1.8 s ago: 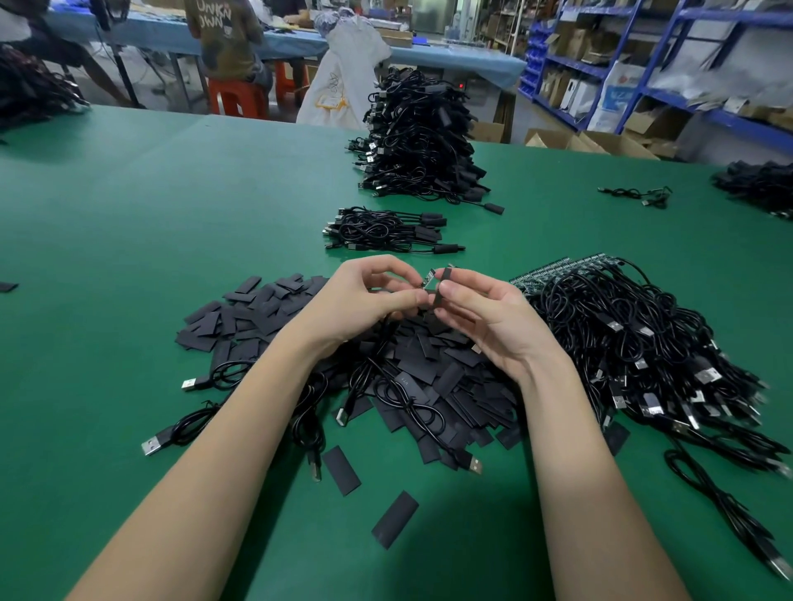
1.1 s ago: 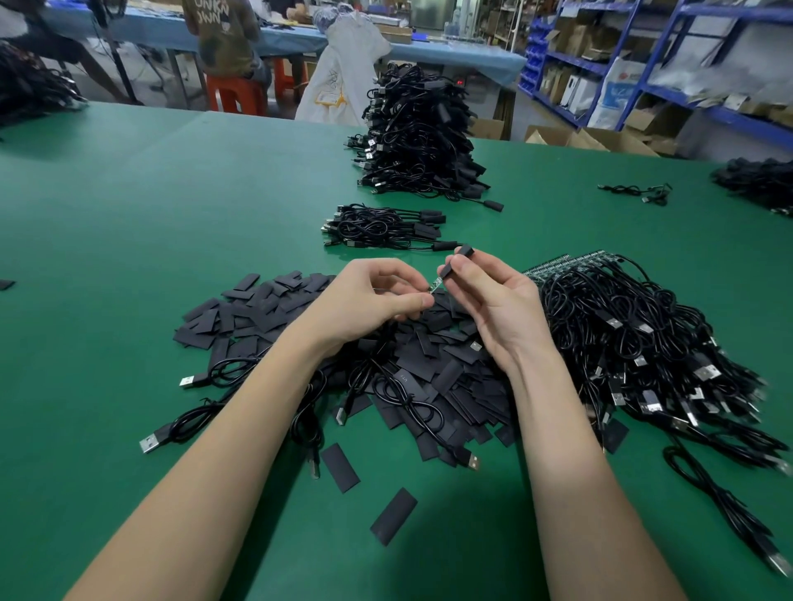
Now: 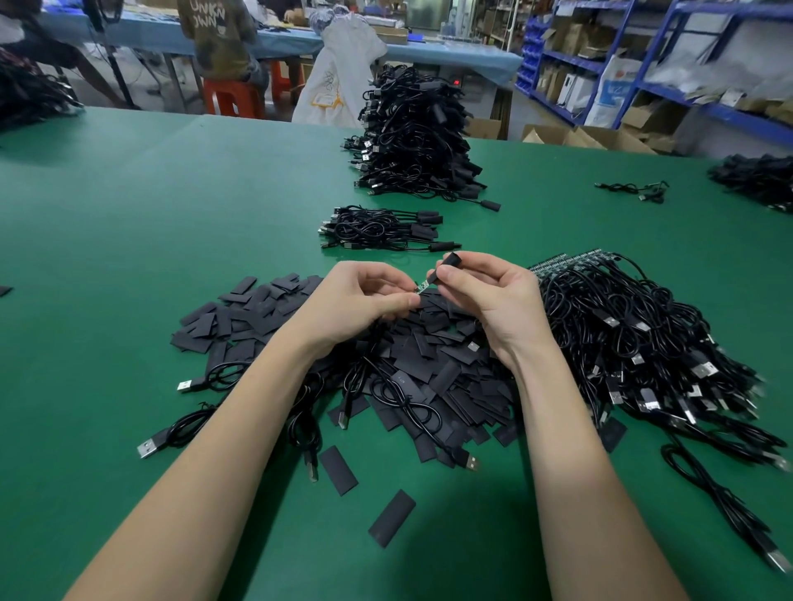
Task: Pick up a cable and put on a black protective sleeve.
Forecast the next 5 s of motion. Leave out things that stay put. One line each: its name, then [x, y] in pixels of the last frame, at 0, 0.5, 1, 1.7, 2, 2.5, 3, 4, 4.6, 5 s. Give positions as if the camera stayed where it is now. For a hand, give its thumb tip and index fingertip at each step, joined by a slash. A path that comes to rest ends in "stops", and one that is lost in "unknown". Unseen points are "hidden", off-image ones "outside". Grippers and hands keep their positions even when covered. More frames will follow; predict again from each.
black USB cable: [356, 371] [355, 370] [355, 369] [358, 367] [358, 365] [371, 352] [367, 350] [368, 346] [367, 346] [380, 341]
flat black protective sleeve: [446, 265] [446, 265] [448, 265] [449, 282] [443, 281] [454, 273] [452, 272] [448, 271] [441, 272] [431, 268]
left hand: [419, 302]/[414, 293] [420, 301]/[416, 292] [418, 301]/[413, 292] [423, 306]/[421, 294] [426, 302]/[421, 290] [415, 295]/[415, 285] [415, 294]/[416, 284] [422, 295]/[418, 284] [424, 294]/[416, 286] [422, 285]/[408, 274]
right hand: [438, 274]/[447, 260] [434, 277]/[442, 260] [438, 278]/[444, 260] [447, 291]/[447, 272] [436, 291]/[440, 271] [448, 283]/[448, 270] [448, 278]/[448, 269] [446, 277]/[443, 268] [436, 278]/[435, 270] [438, 255]/[441, 236]

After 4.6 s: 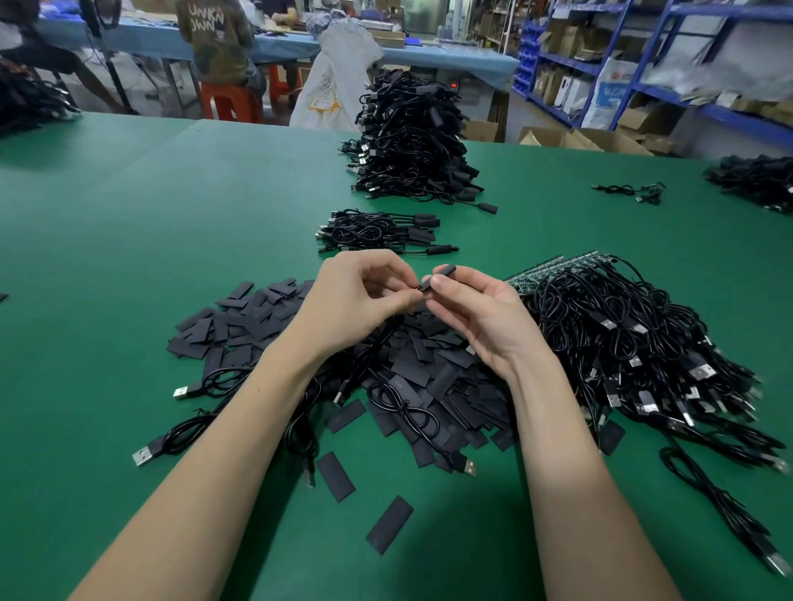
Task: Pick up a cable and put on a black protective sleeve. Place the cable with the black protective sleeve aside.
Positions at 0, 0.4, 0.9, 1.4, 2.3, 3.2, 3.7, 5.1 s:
black USB cable: [364, 351] [377, 345] [377, 344] [379, 343] [380, 224] hidden hidden hidden
flat black protective sleeve: [437, 276] [427, 272] [427, 270] [446, 268] [429, 219] hidden hidden hidden
black USB cable: [401, 410] [401, 410] [401, 410] [401, 410] [401, 410] [401, 410] [414, 425] [425, 432]
bunch of black cables joined by a circuit board strip: [297, 413] [297, 413] [297, 413] [297, 413] [297, 413] [284, 405] [306, 399] [319, 412]
left hand: [421, 298]/[413, 290] [418, 289]/[404, 278] [418, 287]/[405, 279] [419, 299]/[411, 306] [406, 222]/[400, 212] [353, 277]/[319, 311] [377, 260]/[331, 308] [384, 257]/[354, 308]
right hand: [433, 282]/[431, 274] [434, 260]/[437, 240] [434, 263]/[435, 244] [450, 263]/[458, 247] [464, 268]/[452, 271] [363, 303]/[366, 305] [355, 320]/[361, 318] [366, 322]/[378, 321]

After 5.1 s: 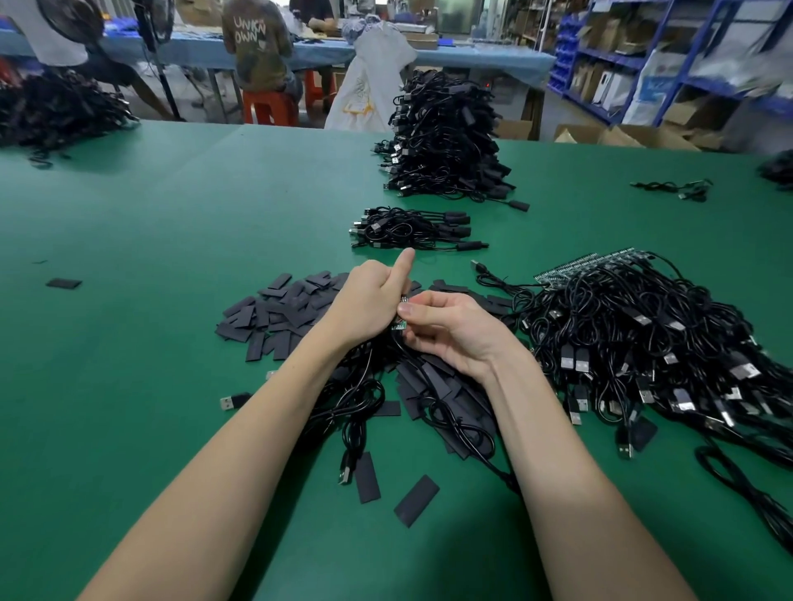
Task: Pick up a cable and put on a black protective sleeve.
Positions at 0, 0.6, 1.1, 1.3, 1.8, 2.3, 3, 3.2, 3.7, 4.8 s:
black USB cable: hidden hidden hidden hidden [357, 336] [384, 339] [362, 356] stops
flat black protective sleeve: hidden hidden hidden hidden hidden hidden hidden hidden [457, 321] [465, 266]
bunch of black cables joined by a circuit board strip: [349, 394] [349, 394] [341, 399] [338, 398] [332, 400] stops
left hand: [414, 250]/[384, 298] [415, 257]/[375, 301] [411, 248]/[378, 297] [409, 257]/[374, 313] [402, 307]/[392, 319] [432, 261]/[436, 270] [421, 303]/[413, 300] [421, 309]/[414, 304] [426, 320]/[417, 307] [432, 304]/[434, 298]
right hand: [395, 312]/[407, 310] [390, 317]/[399, 311] [393, 313]/[402, 308] [387, 311]/[404, 304] [387, 277]/[398, 267] [445, 255]/[456, 253] [461, 323]/[452, 313] [457, 320]/[454, 312] [446, 329]/[448, 317] [466, 266]/[470, 256]

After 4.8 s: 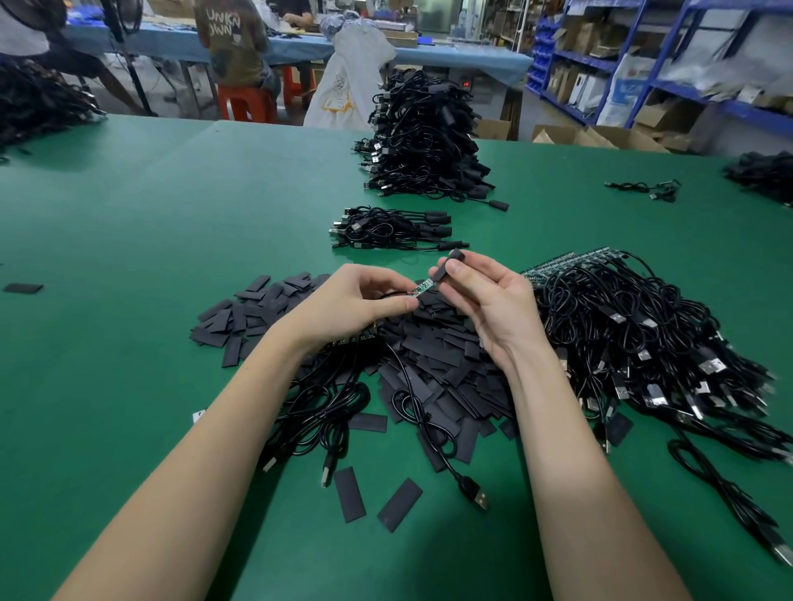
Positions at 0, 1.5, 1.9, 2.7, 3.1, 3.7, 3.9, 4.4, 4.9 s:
flat black protective sleeve: [447, 265] [439, 265] [435, 279] [446, 269] [434, 270] [433, 271] [431, 271] stops
left hand: [415, 303]/[417, 298] [411, 289]/[418, 279] [415, 295]/[422, 287] [417, 292]/[411, 287] [414, 287]/[411, 284] [415, 286]/[412, 285] [412, 283]/[412, 281] [411, 285]/[407, 278] [412, 280]/[402, 275]
right hand: [448, 266]/[452, 255] [440, 267]/[441, 255] [439, 275]/[436, 267] [445, 269]/[444, 265] [432, 269]/[430, 266] [425, 270]/[424, 270] [423, 272]/[421, 270] [432, 264]/[435, 250] [427, 264]/[433, 251]

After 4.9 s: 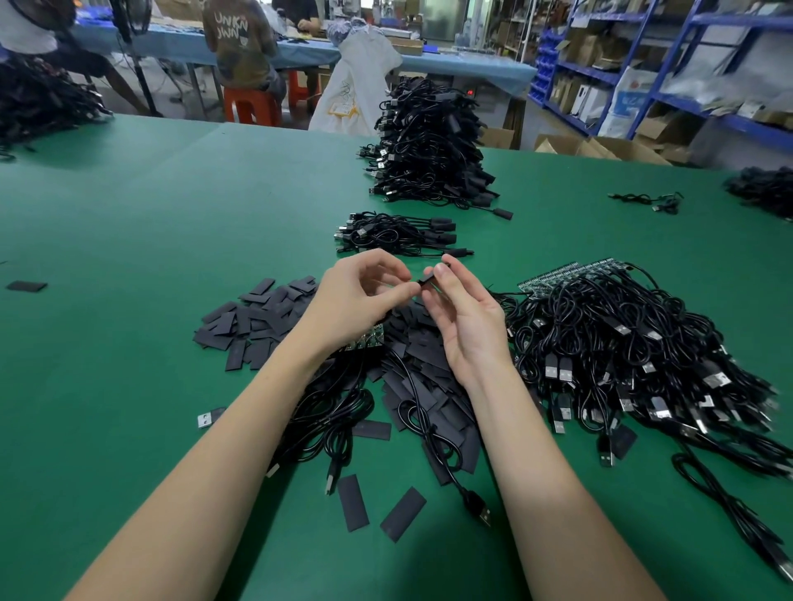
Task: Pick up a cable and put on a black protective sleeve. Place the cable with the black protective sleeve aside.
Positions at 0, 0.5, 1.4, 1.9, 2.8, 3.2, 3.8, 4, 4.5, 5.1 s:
black USB cable: [344, 361] [325, 346] [397, 234] hidden hidden hidden hidden hidden hidden hidden
flat black protective sleeve: [431, 279] [437, 265] [441, 237] hidden hidden hidden hidden hidden hidden hidden
black USB cable: [424, 427] [424, 427] [424, 427] [424, 427] [432, 439] [430, 441] [434, 422] [429, 403] [417, 400] [418, 399]
bunch of black cables joined by a circuit board strip: [323, 415] [323, 415] [323, 415] [328, 407] [345, 396] [347, 399] [336, 396] stops
left hand: [417, 288]/[408, 282] [394, 266]/[395, 279] [434, 257]/[434, 218] [382, 270]/[374, 293] [400, 261]/[371, 312] [401, 254]/[384, 311] [386, 266]/[370, 292] [424, 279]/[422, 284] [408, 297]/[406, 296] [419, 292]/[420, 290]
right hand: [433, 273]/[439, 260] [462, 259]/[455, 259] [462, 276]/[451, 275] [380, 314]/[381, 305] [385, 318]/[397, 314] [388, 318]/[397, 313] [413, 296]/[423, 292] [430, 282]/[434, 282] [421, 326]/[420, 324] [422, 302]/[426, 290]

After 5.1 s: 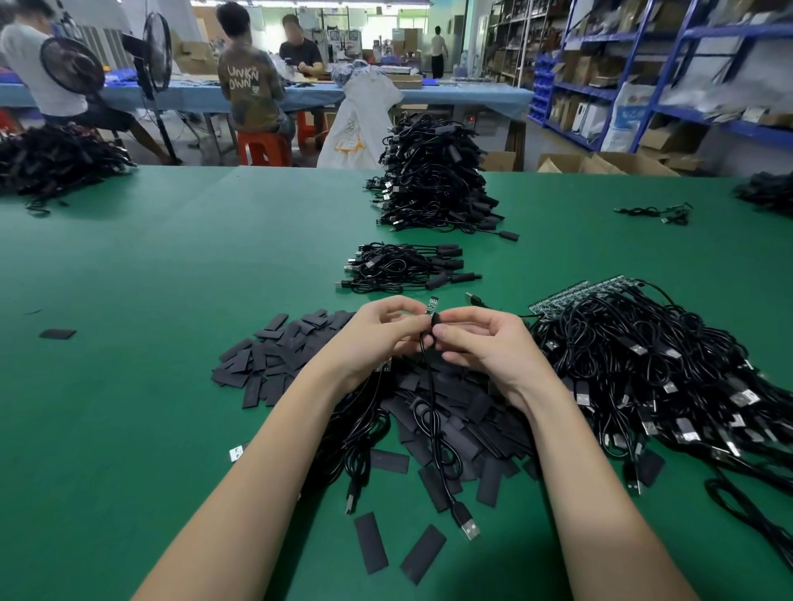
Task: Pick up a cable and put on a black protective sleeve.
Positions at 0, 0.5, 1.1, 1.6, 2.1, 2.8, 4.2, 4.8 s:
flat black protective sleeve: hidden hidden hidden hidden hidden hidden [447, 359] [439, 338]
left hand: [429, 321]/[430, 319] [427, 326]/[425, 323] [420, 327]/[418, 323] [416, 322]/[412, 318] [414, 322]/[410, 316] [415, 321]/[411, 315] [412, 320]/[410, 314] [428, 327]/[431, 319]
right hand: [433, 330]/[436, 319] [434, 331]/[437, 321] [430, 342]/[434, 329] [437, 355]/[432, 344] [430, 360]/[435, 350] [435, 354]/[429, 341] [431, 362]/[437, 351] [433, 339]/[444, 332]

